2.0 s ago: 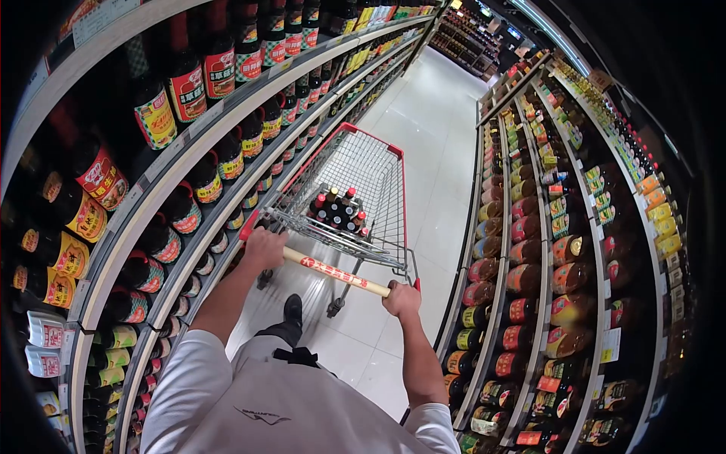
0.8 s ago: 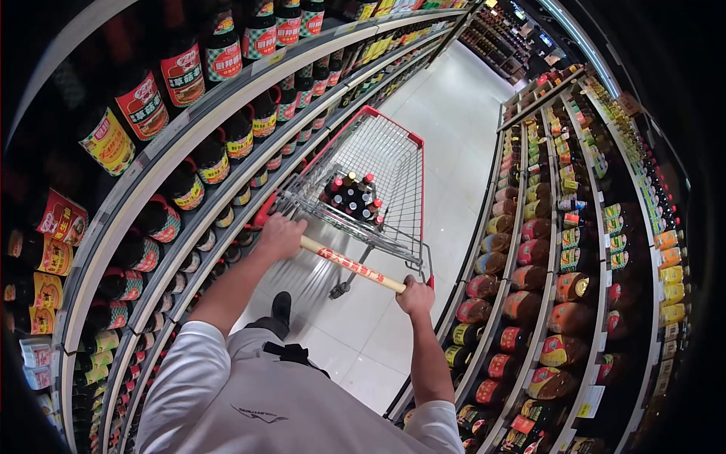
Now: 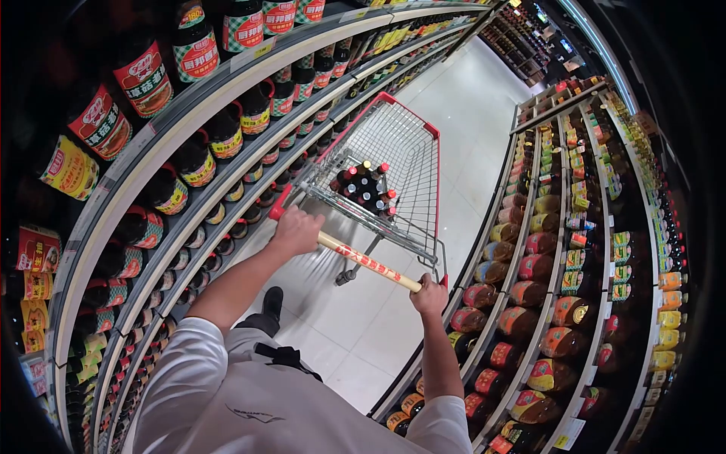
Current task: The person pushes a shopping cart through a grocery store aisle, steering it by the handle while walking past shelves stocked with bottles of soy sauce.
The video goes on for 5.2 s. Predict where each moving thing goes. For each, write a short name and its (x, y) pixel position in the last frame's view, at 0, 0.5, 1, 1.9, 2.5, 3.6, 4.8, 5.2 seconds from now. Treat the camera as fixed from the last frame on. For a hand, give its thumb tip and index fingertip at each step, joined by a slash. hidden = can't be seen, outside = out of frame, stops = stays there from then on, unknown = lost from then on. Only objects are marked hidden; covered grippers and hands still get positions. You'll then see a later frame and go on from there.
metal shopping cart with red trim: (369, 192) (379, 180) (383, 176) (386, 163) (396, 143) (423, 131) (442, 136) (446, 137)
left hand: (311, 234)/(313, 228) (330, 222)/(330, 217) (336, 215)/(336, 211) (340, 199)/(340, 195) (352, 173)/(353, 168) (369, 140)/(372, 136) (381, 132)/(381, 129) (385, 129)/(385, 125)
right hand: (418, 286)/(422, 285) (430, 273)/(435, 272) (435, 267)/(439, 266) (436, 256)/(439, 255) (442, 232)/(446, 231) (449, 200)/(452, 200) (456, 191)/(457, 193) (459, 188)/(459, 190)

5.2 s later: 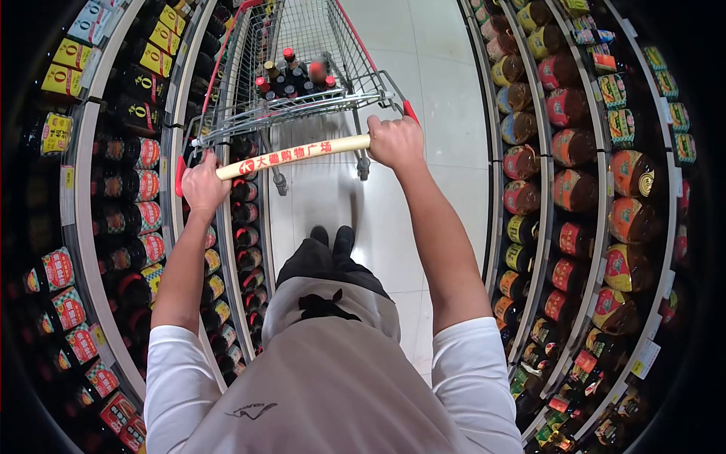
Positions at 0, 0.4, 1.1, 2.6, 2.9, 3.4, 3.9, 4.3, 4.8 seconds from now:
metal shopping cart with red trim: (295, 84) (290, 66) (282, 45) (278, 16) (277, 10) (276, 3) outside outside outside
left hand: (221, 168)/(216, 168) (219, 145)/(214, 144) (221, 109)/(216, 105) (224, 71)/(220, 69) (224, 61)/(220, 60) (228, 50)/(225, 48) (230, 45)/(228, 42) (235, 35)/(232, 31) (240, 22)/(237, 19)
right hand: (378, 134)/(380, 137) (373, 113)/(375, 113) (369, 80)/(371, 76) (355, 45)/(357, 42) (354, 38)/(356, 35) (351, 27)/(353, 24) (353, 23)/(355, 19) (352, 11)/(353, 9) (353, 3)/outside

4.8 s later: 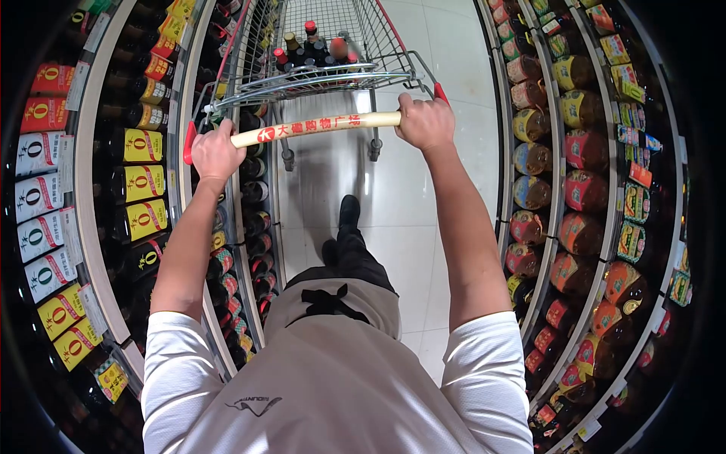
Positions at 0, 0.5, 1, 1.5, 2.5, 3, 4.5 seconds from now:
metal shopping cart with red trim: (314, 60) (320, 40) (321, 27) (320, 14) outside outside outside
left hand: (235, 138)/(231, 134) (239, 114)/(234, 111) (239, 99)/(235, 97) (242, 82)/(236, 79) (247, 43)/(243, 37) (247, 25)/(244, 19) outside
right hand: (407, 116)/(408, 112) (407, 94)/(409, 91) (406, 79)/(408, 78) (404, 62)/(406, 60) (392, 23)/(394, 20) (387, 10)/(390, 6) outside

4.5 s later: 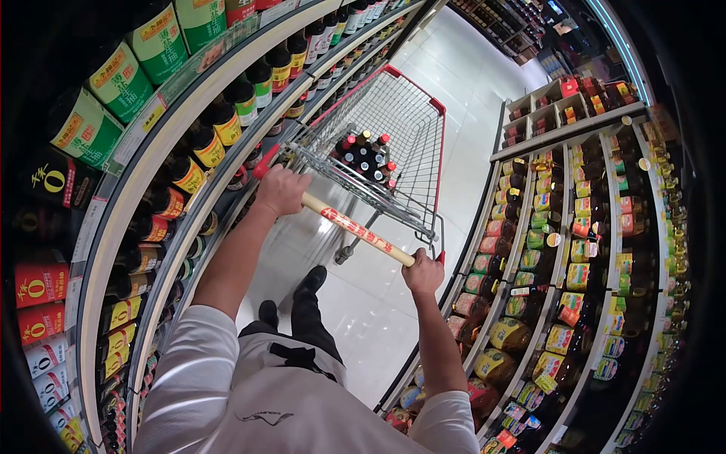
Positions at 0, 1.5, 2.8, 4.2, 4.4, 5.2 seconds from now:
metal shopping cart with red trim: (368, 163) (412, 131) (425, 111) (437, 84) (439, 79) (444, 67)
left hand: (299, 192)/(300, 186) (347, 145)/(349, 140) (366, 115)/(370, 110) (386, 82)/(388, 79) (391, 78)/(393, 74) (408, 63)/(409, 60)
right hand: (411, 259)/(416, 261) (445, 208)/(448, 209) (456, 174)/(458, 175) (463, 143)/(465, 144) (466, 138)/(468, 138) (474, 126)/(476, 125)

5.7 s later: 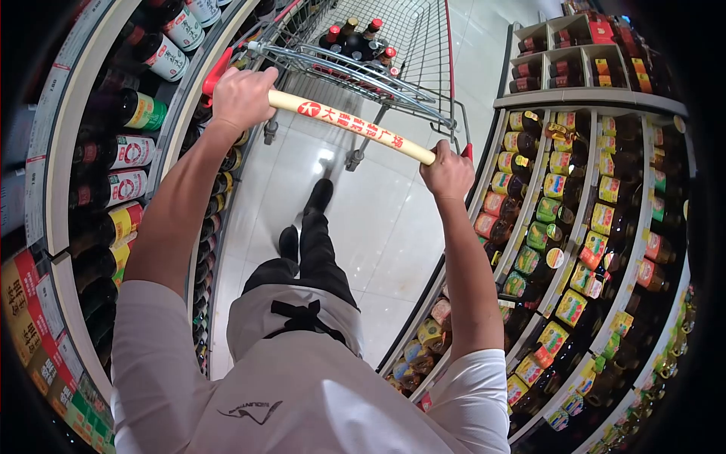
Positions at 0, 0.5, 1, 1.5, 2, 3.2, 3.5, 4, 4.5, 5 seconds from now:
metal shopping cart with red trim: (356, 59) (361, 38) (370, 26) (376, 21) (377, 19) outside outside outside outside outside
left hand: (269, 90)/(265, 87) (275, 64)/(271, 61) (279, 44)/(278, 41) (285, 34)/(282, 31) (283, 35)/(280, 32) (303, 12)/(301, 9) (310, 4)/outside outside outside outside
right hand: (433, 155)/(436, 157) (429, 129)/(433, 130) (427, 108)/(431, 108) (424, 94)/(427, 93) (419, 87)/(420, 88) (431, 60)/(435, 61) (436, 56)/(441, 56) (443, 41)/(449, 41) (450, 37)/(456, 37) (462, 32)/(467, 29)

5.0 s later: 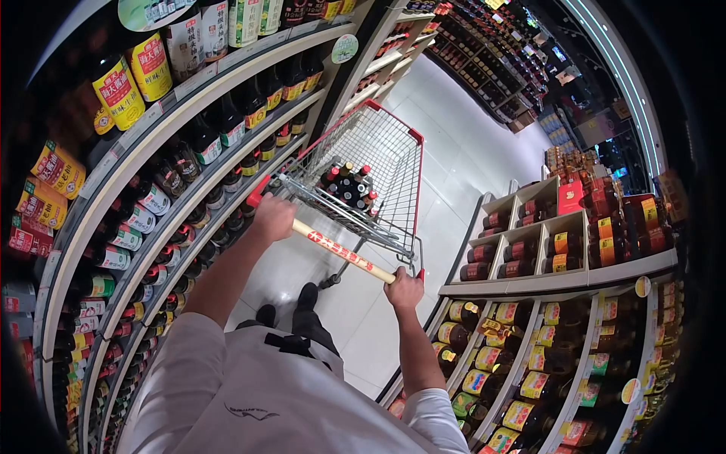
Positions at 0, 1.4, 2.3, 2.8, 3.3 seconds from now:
metal shopping cart with red trim: (353, 191) (377, 200) (377, 250) (411, 263) (420, 270)
left hand: (286, 222)/(288, 217) (332, 241)/(332, 240) (362, 305)/(361, 305) (371, 321)/(371, 320) (385, 339)/(385, 338)
right hand: (391, 279)/(397, 278) (426, 279)/(430, 275) (451, 298)/(453, 297) (455, 309)/(457, 307) (459, 311)/(463, 307)

